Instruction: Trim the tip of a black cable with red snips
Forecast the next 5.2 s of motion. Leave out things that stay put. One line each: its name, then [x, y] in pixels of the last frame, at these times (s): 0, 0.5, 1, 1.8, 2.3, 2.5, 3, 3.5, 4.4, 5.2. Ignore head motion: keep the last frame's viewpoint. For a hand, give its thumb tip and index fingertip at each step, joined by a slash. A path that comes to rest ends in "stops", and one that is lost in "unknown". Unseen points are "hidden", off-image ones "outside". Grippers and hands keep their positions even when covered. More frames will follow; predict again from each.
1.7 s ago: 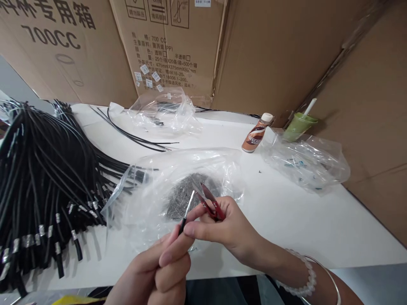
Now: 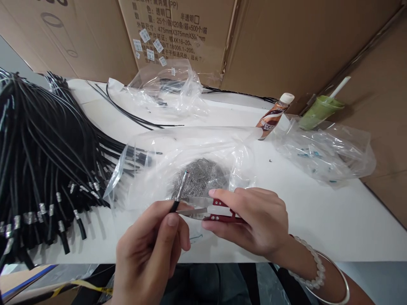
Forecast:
black cable with stripped tip: [175, 206] [175, 205] [180, 200] [192, 200] [190, 200] [189, 199] [183, 193] stops
red thread snips: [215, 210] [215, 210] [218, 202] [230, 198] [232, 199] [238, 197] [216, 192] stops
left hand: [177, 209]/[190, 215] [177, 206]/[191, 208] [183, 203]/[189, 231] [189, 210]/[202, 205] [191, 207]/[197, 212] [186, 205]/[196, 208] [182, 196]/[192, 217] [184, 194]/[191, 215] [183, 193]/[190, 217] [186, 194]/[195, 209]
right hand: [201, 223]/[211, 198] [203, 223]/[214, 201] [206, 210]/[217, 202] [217, 210]/[232, 200] [225, 209]/[235, 204] [226, 207]/[238, 200] [204, 198]/[216, 195] [205, 194]/[218, 199] [208, 193]/[218, 197] [205, 198]/[218, 198]

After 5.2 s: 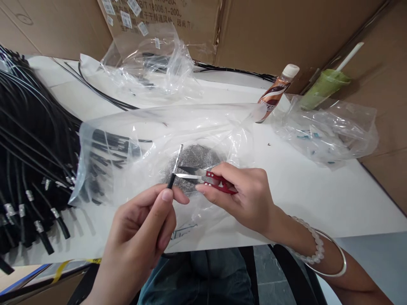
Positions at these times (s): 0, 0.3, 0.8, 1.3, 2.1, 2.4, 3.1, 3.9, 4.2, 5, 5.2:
black cable with stripped tip: [171, 181] [169, 181] [166, 177] [167, 179] [176, 181] [177, 182] [183, 186] [186, 188] [172, 178] [178, 184] [182, 185]
red thread snips: [209, 180] [205, 180] [204, 180] [201, 182] [213, 181] [215, 182] [222, 182] [221, 184] [224, 174] [203, 176] [206, 177]
left hand: [174, 187]/[186, 202] [172, 187]/[184, 202] [169, 183]/[181, 201] [169, 185]/[179, 207] [175, 187]/[184, 210] [175, 187]/[186, 209] [179, 189]/[188, 218] [180, 189]/[188, 219] [171, 182]/[175, 210] [179, 190]/[174, 208] [184, 194]/[171, 219]
right hand: [196, 190]/[212, 188] [192, 189]/[208, 191] [194, 188]/[209, 188] [188, 192]/[204, 189] [203, 188]/[223, 188] [206, 192]/[227, 189] [212, 191]/[233, 188] [212, 192]/[231, 187] [212, 186]/[230, 182] [190, 182]/[215, 188] [193, 181]/[218, 187]

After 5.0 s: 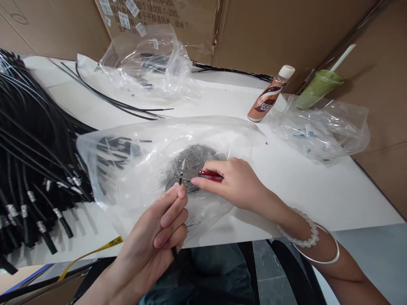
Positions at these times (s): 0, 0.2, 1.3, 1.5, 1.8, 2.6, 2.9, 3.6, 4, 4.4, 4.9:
black cable with stripped tip: [180, 182] [183, 183] [180, 181] [177, 181] [172, 177] [169, 178] [169, 179] [170, 185] [174, 187] [172, 185] [169, 181]
red thread snips: [203, 175] [207, 176] [207, 173] [211, 170] [211, 169] [206, 179] [205, 181] [208, 180] [209, 177] [205, 170] [207, 174]
left hand: [181, 188]/[177, 205] [185, 192]/[173, 215] [173, 191]/[178, 194] [169, 193]/[173, 194] [166, 191]/[160, 198] [167, 196]/[139, 214] [167, 199]/[140, 214] [167, 206]/[139, 220] [176, 206]/[145, 219] unknown
right hand: [191, 180]/[215, 185] [194, 179]/[219, 185] [196, 174]/[220, 185] [198, 171]/[221, 182] [197, 172]/[224, 183] [196, 188]/[215, 188] [196, 189]/[214, 189] [198, 191]/[216, 182] [199, 190]/[212, 177] [196, 185]/[209, 170] [200, 187]/[211, 173]

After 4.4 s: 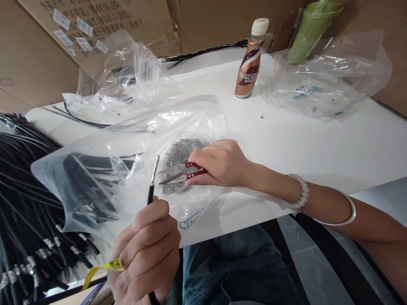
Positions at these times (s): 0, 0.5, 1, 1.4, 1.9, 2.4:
red thread snips: [189, 170] [190, 174] [198, 180] [195, 182] [194, 182] [205, 149]
right hand: [179, 189]/[196, 167] [181, 191]/[198, 171] [186, 200]/[204, 178] [182, 195]/[201, 181] [181, 193]/[202, 181] [197, 161]/[206, 165]

